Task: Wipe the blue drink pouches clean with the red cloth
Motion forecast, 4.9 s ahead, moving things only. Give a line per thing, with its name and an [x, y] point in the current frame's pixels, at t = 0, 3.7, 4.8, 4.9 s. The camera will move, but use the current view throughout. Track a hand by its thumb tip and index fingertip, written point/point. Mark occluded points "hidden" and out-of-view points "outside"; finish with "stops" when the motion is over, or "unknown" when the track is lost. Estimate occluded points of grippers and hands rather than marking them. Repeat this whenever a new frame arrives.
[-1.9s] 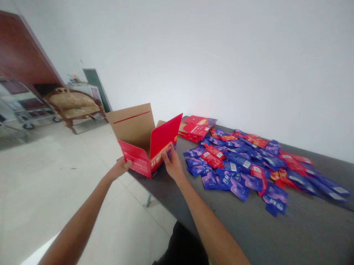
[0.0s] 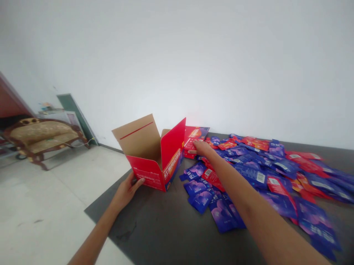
red cardboard box: [156, 160] [170, 160] stops
red cardboard box: [195, 136] outside outside outside
left hand: [143, 179]/[143, 172] outside outside outside

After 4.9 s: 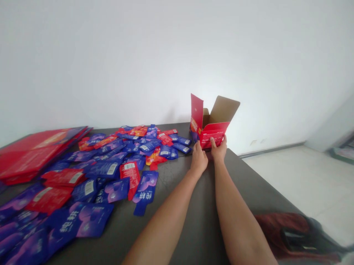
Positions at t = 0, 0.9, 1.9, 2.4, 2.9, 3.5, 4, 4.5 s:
red cardboard box: [210, 128] [200, 121] [193, 116] stops
red cardboard box: [41, 149] [41, 149] [41, 149] [40, 144] [29, 142] [110, 90] [129, 128] [128, 150]
left hand: [204, 152]/[201, 139] [205, 153]/[207, 156] outside outside outside/[18, 253] [9, 195]/[23, 199] outside/[11, 164] [15, 191]/[54, 168]

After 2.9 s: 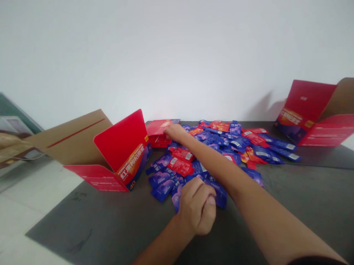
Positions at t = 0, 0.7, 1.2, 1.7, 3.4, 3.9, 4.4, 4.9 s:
red cardboard box: [160, 127] [229, 88] [244, 124] [243, 146] outside outside outside outside
left hand: [211, 198]/[217, 200] [193, 160]/[193, 164] [186, 142]/[186, 141] [210, 160]/[208, 149] outside outside outside outside
right hand: [169, 135]/[168, 134] [274, 109]/[267, 107] [319, 158]/[310, 154] [327, 163]/[298, 149] outside outside outside outside

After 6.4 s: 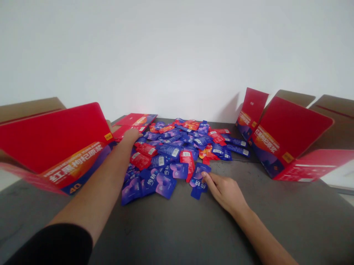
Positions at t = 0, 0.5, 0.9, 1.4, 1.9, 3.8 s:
red cardboard box: [133, 124] [138, 118] [143, 112] [237, 130] [241, 148] outside
right hand: [205, 176]/[204, 185] [204, 177]/[204, 186] [210, 173]/[208, 180] [312, 158]/[249, 146] [296, 165]/[279, 154] unknown

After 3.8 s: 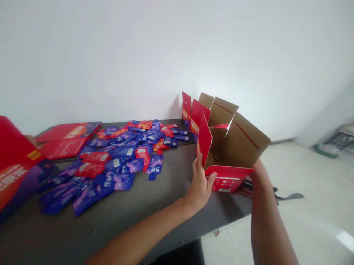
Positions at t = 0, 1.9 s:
red cardboard box: [227, 158] [244, 157]
dark red cloth with black strapped item: [250, 189] [263, 227]
left hand: [213, 175]/[203, 155] [238, 177]/[227, 160]

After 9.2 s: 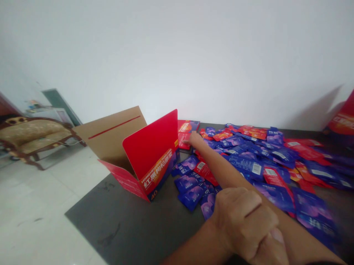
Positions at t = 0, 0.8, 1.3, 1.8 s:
left hand: [273, 225]/[262, 239] [267, 221]/[260, 236] [275, 226]/[270, 242] [267, 225]/[266, 233]

